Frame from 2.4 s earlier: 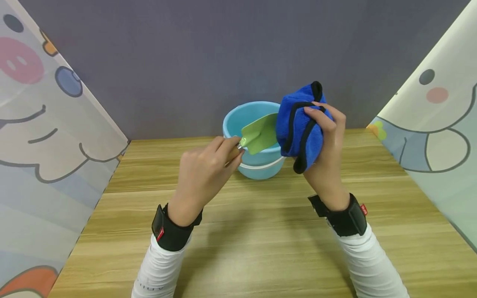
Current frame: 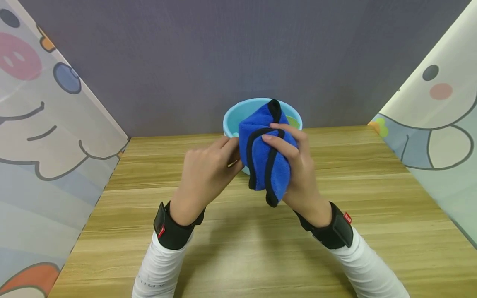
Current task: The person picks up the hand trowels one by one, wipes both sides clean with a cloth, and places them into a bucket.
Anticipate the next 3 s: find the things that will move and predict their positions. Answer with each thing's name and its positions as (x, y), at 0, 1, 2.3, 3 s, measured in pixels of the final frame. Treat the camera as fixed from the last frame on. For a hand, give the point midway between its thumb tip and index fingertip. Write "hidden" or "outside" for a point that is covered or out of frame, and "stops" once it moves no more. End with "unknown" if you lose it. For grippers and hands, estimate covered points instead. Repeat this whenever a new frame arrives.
green hand trowel: (293, 122) (299, 125) (256, 138) (260, 135)
blue cloth with black trim: (265, 152) (268, 153) (290, 134) (309, 123)
left hand: (237, 155) (242, 156) (244, 146) (242, 146)
right hand: (261, 154) (265, 152) (291, 129) (310, 118)

